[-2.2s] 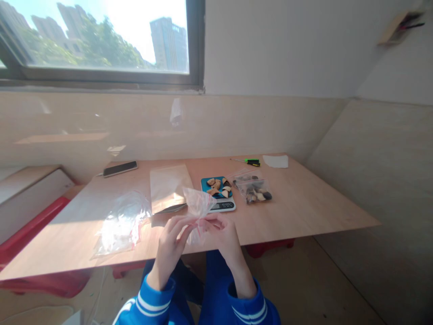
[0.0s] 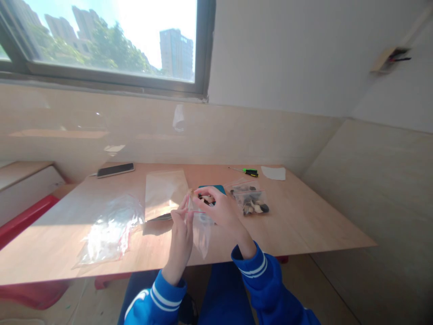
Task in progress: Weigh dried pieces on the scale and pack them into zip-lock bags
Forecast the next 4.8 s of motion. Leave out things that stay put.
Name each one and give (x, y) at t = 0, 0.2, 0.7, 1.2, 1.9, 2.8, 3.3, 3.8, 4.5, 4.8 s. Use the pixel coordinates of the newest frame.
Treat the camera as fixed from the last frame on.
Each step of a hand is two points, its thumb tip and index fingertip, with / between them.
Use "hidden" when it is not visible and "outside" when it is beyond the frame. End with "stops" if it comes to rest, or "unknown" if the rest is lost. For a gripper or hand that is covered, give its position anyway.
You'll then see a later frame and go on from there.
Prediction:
clear zip-lock bag with red seal: (200, 227) (196, 225) (193, 226) (193, 227) (197, 228) (183, 227) (189, 230) (194, 232) (208, 231) (205, 231)
handful of dried slices: (207, 200) (191, 202) hidden hidden hidden hidden hidden hidden hidden hidden
handful of dried slices: (212, 199) (213, 198) (213, 197) (222, 194) (219, 188) hidden hidden hidden hidden hidden
left hand: (191, 212)/(189, 208) (185, 210)/(183, 206) (179, 214)/(177, 214) (180, 213)/(178, 212) (185, 213)/(185, 211) (163, 214)/(165, 221) unknown
right hand: (197, 197)/(195, 194) (204, 189)/(196, 191) (208, 202)/(208, 193) (217, 194)/(216, 194) (219, 180)/(218, 179) (208, 191)/(208, 190) (208, 188)/(201, 184) (219, 207)/(214, 211) (234, 214)/(229, 213) (235, 212)/(230, 210)

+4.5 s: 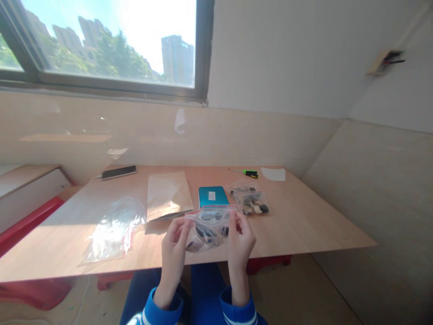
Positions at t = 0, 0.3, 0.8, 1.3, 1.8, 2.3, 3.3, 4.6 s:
left hand: (189, 221)/(191, 221) (177, 218)/(180, 217) (173, 219)/(174, 218) (175, 218)/(177, 216) (176, 218)/(178, 214) (176, 219)/(177, 215) (177, 221)/(178, 219) (178, 223)/(176, 220)
right hand: (232, 213)/(228, 213) (233, 211)/(229, 209) (232, 214)/(229, 213) (238, 214)/(231, 217) (239, 214)/(233, 218) (238, 214)/(232, 218) (233, 213)/(228, 214) (230, 219)/(228, 222)

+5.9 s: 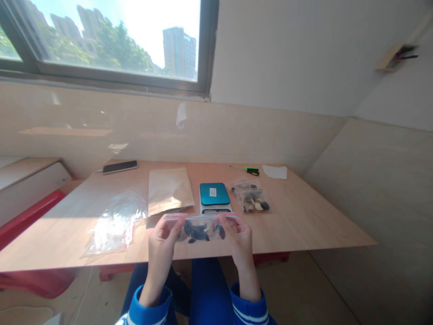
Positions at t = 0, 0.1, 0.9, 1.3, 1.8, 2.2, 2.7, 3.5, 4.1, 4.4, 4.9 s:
clear zip-lock bag with red seal: (202, 228) (202, 228) (202, 230) (200, 230) (201, 233) (201, 235) (200, 238) (200, 236) (201, 239) (202, 239) (198, 238)
left hand: (183, 218)/(185, 216) (183, 219)/(184, 217) (183, 220)/(184, 220) (184, 220)/(185, 221) (189, 221)/(188, 221) (187, 222)/(187, 223) (186, 224)/(187, 224) (192, 226)/(191, 227) (196, 232)/(196, 229) (199, 233)/(197, 234) (195, 228)/(194, 234)
right hand: (220, 216)/(218, 217) (222, 217)/(218, 217) (224, 215)/(220, 220) (217, 218)/(216, 214) (215, 218)/(214, 219) (214, 221)/(215, 223) (210, 227)/(208, 224) (209, 224)/(209, 227) (206, 231)/(205, 232) (205, 230)/(205, 234) (200, 228)/(199, 230)

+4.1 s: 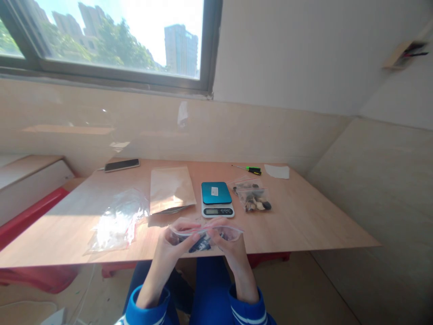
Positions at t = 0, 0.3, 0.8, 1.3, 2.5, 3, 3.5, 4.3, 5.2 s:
clear zip-lock bag with red seal: (204, 238) (204, 238) (200, 237) (205, 240) (261, 208) stops
left hand: (199, 231)/(198, 228) (202, 232)/(200, 233) (197, 227)/(196, 233) (183, 221)/(195, 226) (164, 205)/(171, 198) (163, 199)/(167, 191) (164, 201)/(169, 194) (161, 192)/(165, 187) (163, 198)/(167, 194)
right hand: (208, 230)/(207, 231) (207, 229)/(207, 233) (202, 227)/(202, 229) (236, 218)/(220, 227) (224, 200)/(219, 196) (172, 202)/(170, 199) (162, 202)/(163, 199) (211, 191)/(209, 190) (207, 192)/(198, 194)

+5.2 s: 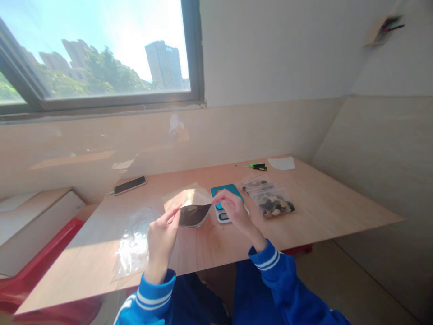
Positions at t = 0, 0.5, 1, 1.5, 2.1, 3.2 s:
handful of dried slices: hidden hidden hidden (210, 212) (222, 202) (225, 202)
left hand: (179, 212)/(181, 207) (182, 224)/(184, 215) (180, 220)/(182, 212) (175, 211)/(175, 205) (173, 209)/(173, 203) (176, 218)/(176, 211)

